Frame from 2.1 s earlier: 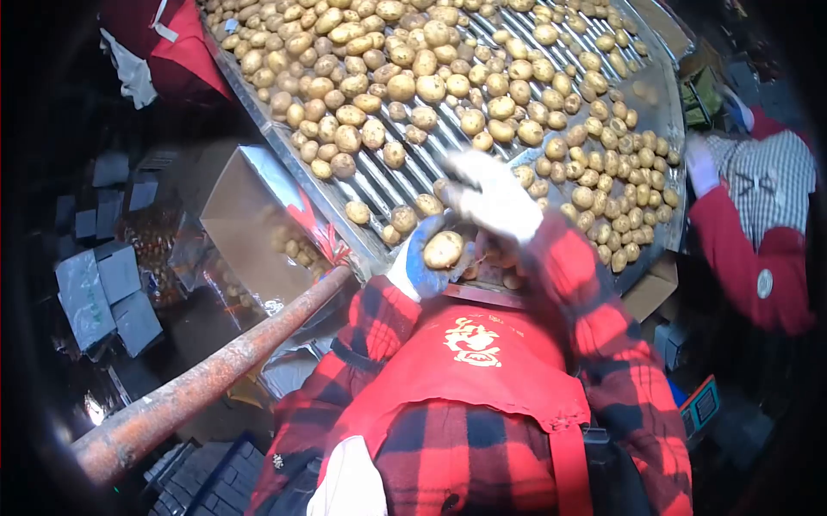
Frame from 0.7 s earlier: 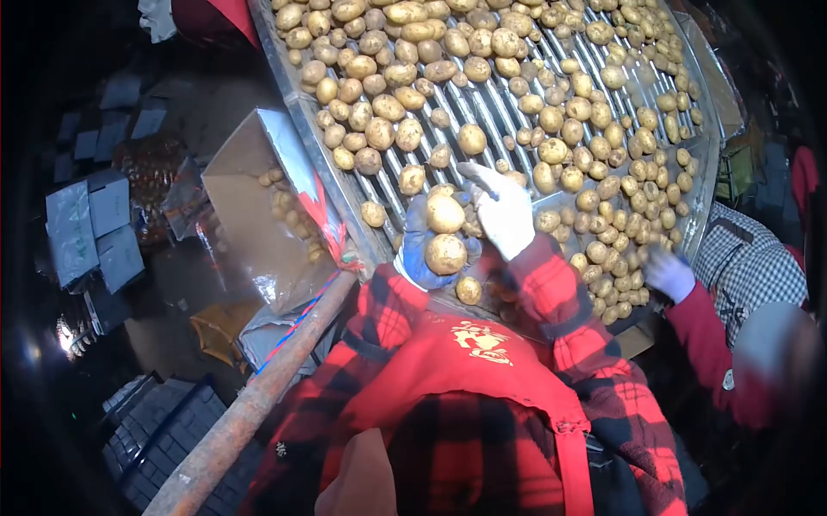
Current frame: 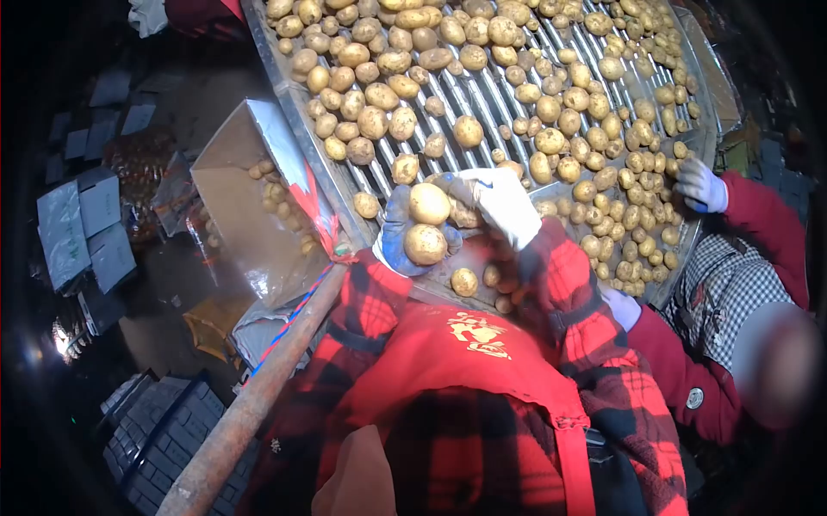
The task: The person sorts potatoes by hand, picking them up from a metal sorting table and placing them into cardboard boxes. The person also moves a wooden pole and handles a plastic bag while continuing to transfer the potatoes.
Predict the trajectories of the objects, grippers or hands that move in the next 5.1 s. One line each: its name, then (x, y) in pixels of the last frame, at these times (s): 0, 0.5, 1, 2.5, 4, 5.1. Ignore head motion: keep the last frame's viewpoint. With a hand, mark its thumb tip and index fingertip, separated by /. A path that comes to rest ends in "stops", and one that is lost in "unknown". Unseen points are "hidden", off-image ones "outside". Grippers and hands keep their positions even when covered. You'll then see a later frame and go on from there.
round yellow potato: (425, 244) (405, 261) (412, 268) hidden hidden hidden
round yellow potato: (429, 204) (406, 220) (410, 226) hidden hidden hidden
mud-spotted potato: (465, 213) (449, 218) (451, 222) hidden hidden hidden
handful of large potatoes: hidden hidden hidden hidden (388, 315) (424, 274)
left hand: (390, 183)/(445, 182) (366, 204)/(425, 195) (374, 211)/(429, 201) (279, 300)/(300, 290) (392, 300)/(406, 288) (399, 242)/(446, 237)
right hand: (459, 185)/(450, 176) (494, 97)/(490, 67) (527, 59)/(507, 27) (380, 308)/(386, 280) (434, 204)/(422, 187) (515, 253)/(521, 226)

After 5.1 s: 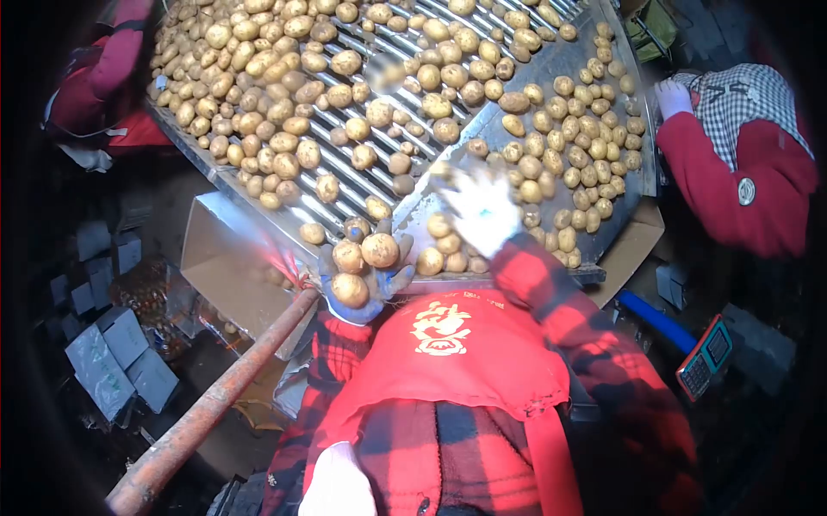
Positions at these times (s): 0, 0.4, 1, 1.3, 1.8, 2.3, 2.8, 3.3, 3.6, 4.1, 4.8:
handful of large potatoes: (359, 263) (389, 237) (397, 229) (386, 228) (380, 223) (391, 276) (335, 355) hidden hidden hidden hidden
handful of large potatoes: hidden hidden hidden hidden hidden (329, 83) (396, 332) hidden hidden hidden hidden
left hand: (326, 245)/(362, 222) (350, 218)/(392, 201) (365, 209)/(395, 194) (349, 212)/(378, 191) (339, 207)/(388, 183) (361, 259)/(388, 238) (313, 351)/(321, 334) (260, 344)/(269, 326) (370, 315)/(394, 305) (394, 233)/(419, 218) (405, 261)/(427, 263)
right hand: (455, 210)/(446, 183) (430, 162)/(427, 125) (441, 83)/(431, 62) (475, 23)/(464, 19) (445, 27)/(454, 4) (324, 97)/(320, 75) (377, 333)/(383, 339) (317, 333)/(313, 314) (418, 261)/(402, 235) (388, 133)/(387, 109) (442, 146)/(430, 123)

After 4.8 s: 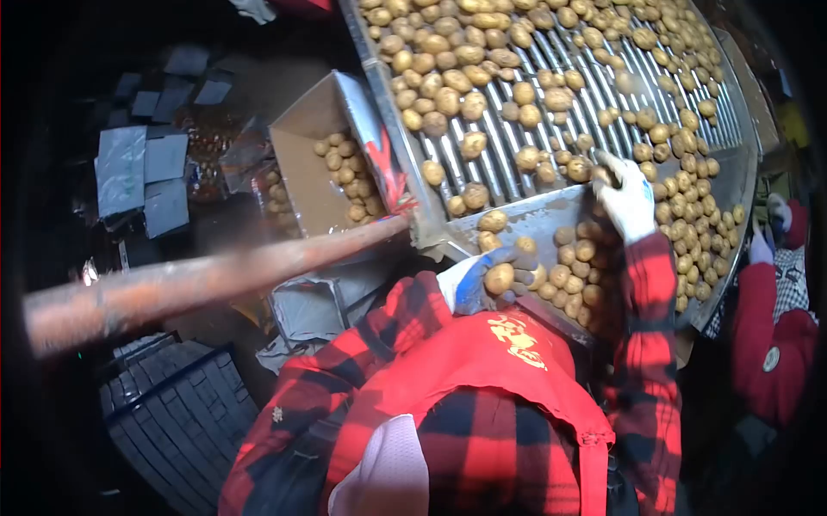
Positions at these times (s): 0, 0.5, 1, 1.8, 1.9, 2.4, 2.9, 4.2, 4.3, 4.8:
handful of small potatoes: hidden hidden hidden hidden hidden (531, 226) (532, 211) (518, 209) (510, 213) (487, 216)
left hand: (511, 251)/(525, 264) (355, 302)/(372, 296) (230, 295)/(237, 284) (456, 265)/(470, 262) (472, 258)/(484, 258) (541, 196)/(560, 202) (543, 173)/(561, 174) (508, 178)/(528, 183) (502, 186)/(524, 190) (474, 190)/(489, 192)
right hand: (597, 180)/(597, 155) (321, 287)/(299, 276) (424, 310)/(423, 284) (612, 260)/(623, 240) (625, 221)/(623, 198) (604, 162)/(592, 149) (601, 156)/(595, 134) (563, 175)/(566, 132) (547, 160)/(561, 119) (523, 128)/(547, 101)

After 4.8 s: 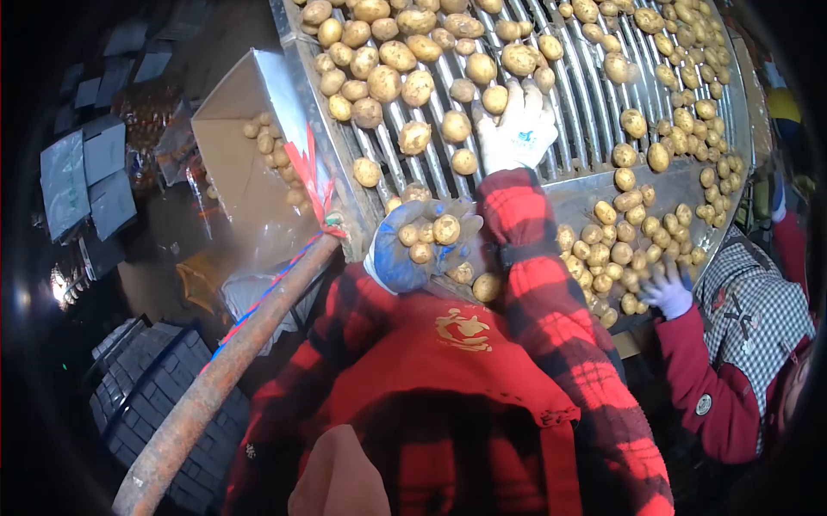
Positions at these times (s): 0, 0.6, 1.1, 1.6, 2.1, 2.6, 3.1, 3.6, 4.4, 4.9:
handful of small potatoes: (428, 237) (424, 267) (421, 287) (391, 319) (268, 352) hidden hidden hidden hidden hidden
handful of tiny potatoes: hidden hidden hidden (558, 171) (295, 341) hidden hidden hidden hidden hidden
left hand: (413, 204)/(431, 208) (417, 233)/(443, 233) (420, 264)/(444, 250) (383, 287)/(404, 292) (254, 333)/(266, 338) (252, 305)/(259, 294) (380, 316)/(397, 307) (479, 287)/(489, 283) (516, 235)/(523, 247) (523, 280)/(542, 267)
right hand: (481, 114)/(516, 83) (504, 158)/(514, 124) (498, 181)/(500, 158) (572, 136)/(552, 140) (275, 312)/(273, 329) (246, 321)/(248, 300) (459, 333)/(469, 312) (583, 240)/(601, 228) (618, 162)/(635, 139) (627, 74)/(631, 50)

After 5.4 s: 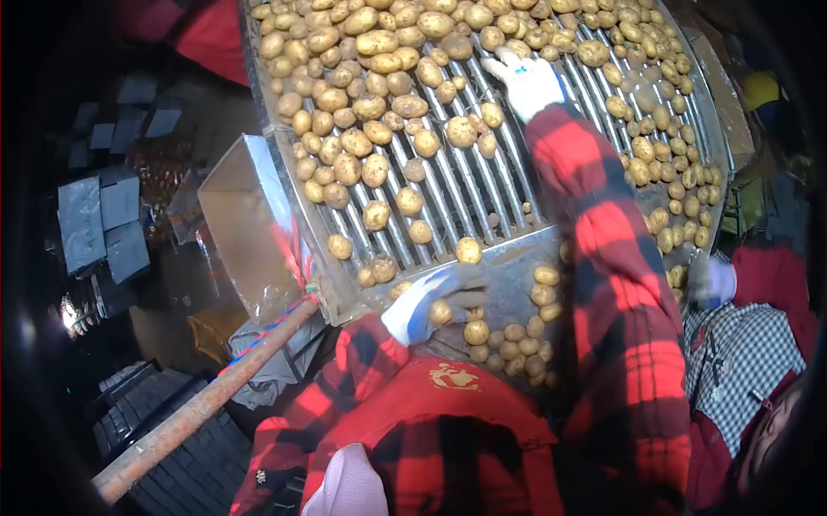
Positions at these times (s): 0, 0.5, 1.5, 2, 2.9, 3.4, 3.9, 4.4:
handful of small potatoes: (441, 311) (429, 214) (381, 289) (392, 286) (382, 260) (387, 279) (391, 280) (384, 277)
left hand: (461, 287)/(479, 274) (419, 170)/(442, 175) (377, 258)/(396, 249) (373, 256)/(405, 242) (363, 230)/(382, 226) (371, 250)/(389, 246) (375, 251)/(389, 250) (365, 249)/(383, 250)
right hand: (508, 75)/(486, 59) (469, 93)/(457, 75) (488, 219)/(487, 188) (414, 241)/(415, 218) (464, 117)/(470, 75) (490, 126)/(494, 104) (474, 208)/(481, 173) (535, 214)/(522, 211)

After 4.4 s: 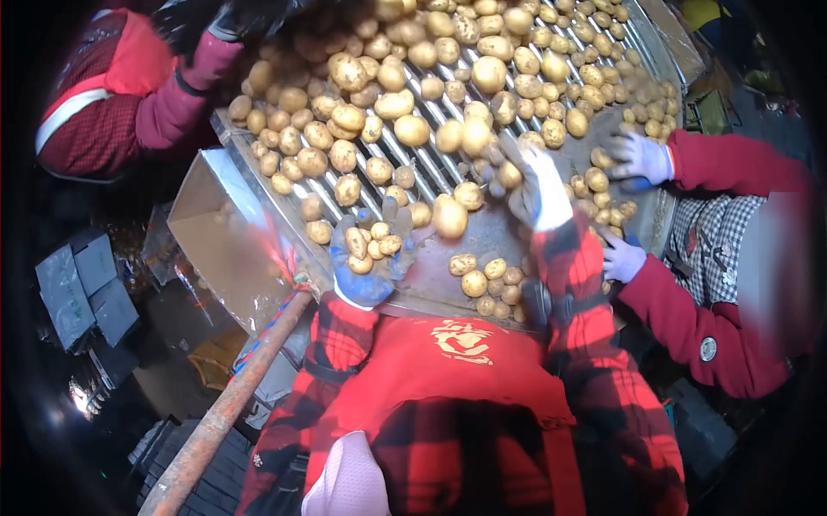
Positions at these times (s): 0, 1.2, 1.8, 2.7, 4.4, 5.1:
handful of small potatoes: (370, 245) (348, 334) hidden hidden hidden hidden
smooth pale potato: hidden hidden hidden hidden (481, 253) (464, 257)
left hand: (345, 222)/(362, 217) (324, 309)/(346, 311) (240, 381)/(245, 375) (184, 312)/(188, 295) unknown
right hand: (503, 147)/(490, 148) (445, 283)/(429, 281) (280, 378)/(271, 362) (346, 349)/(348, 324) unknown

